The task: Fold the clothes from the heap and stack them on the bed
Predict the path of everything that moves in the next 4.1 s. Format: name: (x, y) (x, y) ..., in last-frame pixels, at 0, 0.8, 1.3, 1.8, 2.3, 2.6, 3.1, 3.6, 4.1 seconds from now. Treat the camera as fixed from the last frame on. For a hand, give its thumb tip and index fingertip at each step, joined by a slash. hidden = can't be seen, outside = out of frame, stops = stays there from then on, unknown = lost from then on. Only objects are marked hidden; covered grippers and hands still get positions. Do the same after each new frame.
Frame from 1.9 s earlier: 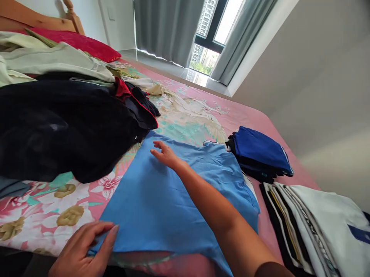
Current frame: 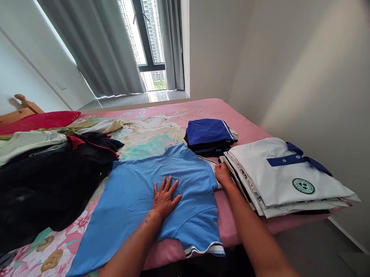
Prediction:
light blue polo shirt: (153, 199) (156, 199) (153, 201) (152, 209) (151, 211) (153, 211) (152, 208) stops
left hand: (180, 195)/(179, 181) (184, 185)/(180, 174) (186, 188)/(179, 174) (198, 270)/(194, 252) (190, 257)/(193, 252) (182, 261)/(189, 258) (181, 267)/(193, 251) (182, 267)/(193, 257) (170, 237)/(171, 220)
right hand: (216, 164)/(215, 166) (215, 166)/(214, 169) (210, 232)/(218, 222) (221, 247)/(224, 253) (219, 271)/(218, 255) (235, 268)/(228, 260) (227, 252)/(227, 249) (217, 177)/(217, 180) (192, 207)/(192, 195)

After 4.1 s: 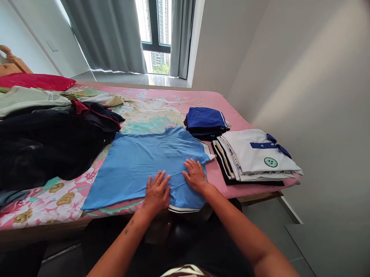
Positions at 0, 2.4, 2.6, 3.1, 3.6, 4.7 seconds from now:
light blue polo shirt: (153, 165) (156, 152) (157, 153) (160, 172) (157, 176) (156, 171)
left hand: (167, 188)/(169, 178) (108, 170)/(108, 172) (104, 170)/(104, 174) (98, 198)/(87, 211) (90, 191)/(91, 185) (162, 193)/(164, 181)
right hand: (187, 171)/(187, 163) (198, 164)/(199, 164) (199, 160)/(199, 163) (212, 183)/(213, 187) (212, 183)/(212, 180) (184, 186)/(183, 177)

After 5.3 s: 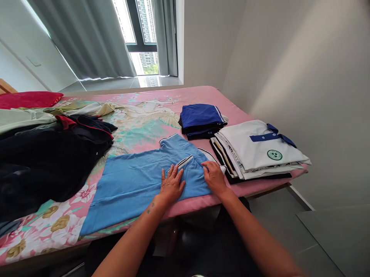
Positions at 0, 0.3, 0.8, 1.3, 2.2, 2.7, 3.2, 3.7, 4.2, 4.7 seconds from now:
light blue polo shirt: (151, 181) (151, 180) (153, 176) (154, 178) (160, 182) (159, 187) (162, 187) (157, 189) (155, 192) (156, 188)
left hand: (184, 181)/(185, 170) (194, 176)/(191, 165) (195, 170)/(195, 159) (186, 172)/(186, 160) (114, 162)/(114, 157) (115, 164)/(115, 158) (114, 165)/(116, 161) (97, 196)/(106, 191) (95, 204)/(103, 194) (171, 177)/(174, 161)
right hand: (205, 167)/(201, 165) (198, 153)/(197, 151) (198, 160)/(194, 157) (198, 176)/(196, 167) (179, 175)/(176, 164) (177, 142)/(182, 138) unknown

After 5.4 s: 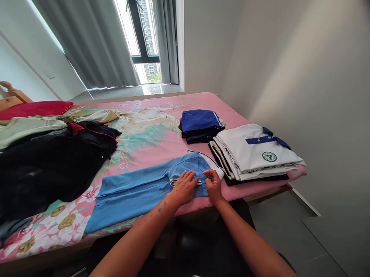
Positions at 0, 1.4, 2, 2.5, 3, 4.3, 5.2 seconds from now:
light blue polo shirt: (157, 189) (157, 186) (165, 188) (164, 188) (166, 187) (185, 177) (190, 176)
left hand: (192, 188)/(199, 179) (180, 172)/(180, 164) (145, 190)/(140, 179) (98, 202)/(94, 212) unknown
right hand: (207, 179)/(205, 174) (186, 162)/(184, 156) (184, 171)/(185, 162) (185, 172)/(186, 163) (185, 172)/(186, 163) (219, 204)/(215, 201) (181, 189)/(178, 177)

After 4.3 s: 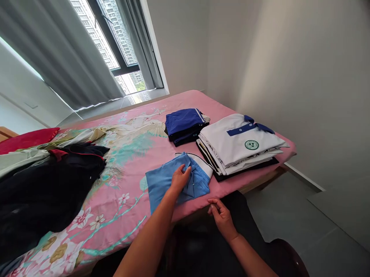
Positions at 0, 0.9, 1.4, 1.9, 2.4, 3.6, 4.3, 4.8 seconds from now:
light blue polo shirt: (173, 182) (177, 181) (177, 182) (177, 187) (164, 179) (154, 205) (161, 202) (160, 202)
left hand: (190, 167)/(187, 165) (168, 196)/(164, 181) (168, 204)/(158, 188) (157, 210)/(151, 203) (136, 191)/(139, 187) (138, 254)/(148, 241) (148, 199)/(144, 190) (148, 199)/(144, 190)
right hand: (211, 204)/(208, 201) (167, 198)/(164, 185) (152, 189)/(150, 184) (157, 178)/(150, 174) (151, 157)/(148, 157) (187, 205)/(180, 204) (173, 166)/(174, 171) (167, 166)/(169, 164)

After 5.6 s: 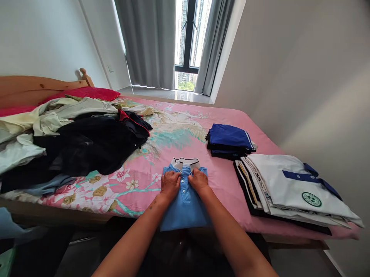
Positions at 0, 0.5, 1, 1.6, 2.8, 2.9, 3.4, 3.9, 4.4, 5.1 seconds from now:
left hand: (180, 178)/(181, 176) (181, 173)/(183, 173) (182, 173)/(183, 173) (181, 176)/(181, 175) (180, 177)/(183, 170) (181, 177)/(184, 171) (182, 176)/(184, 171) (176, 169)/(178, 169) (182, 184)/(184, 175) (182, 184)/(182, 183)
right hand: (191, 176)/(193, 174) (187, 171)/(186, 173) (187, 170)/(185, 173) (185, 175)/(184, 176) (185, 176)/(185, 177) (185, 176)/(185, 177) (186, 173)/(185, 176) (185, 184)/(186, 182) (188, 180)/(189, 184) (188, 182)/(186, 183)

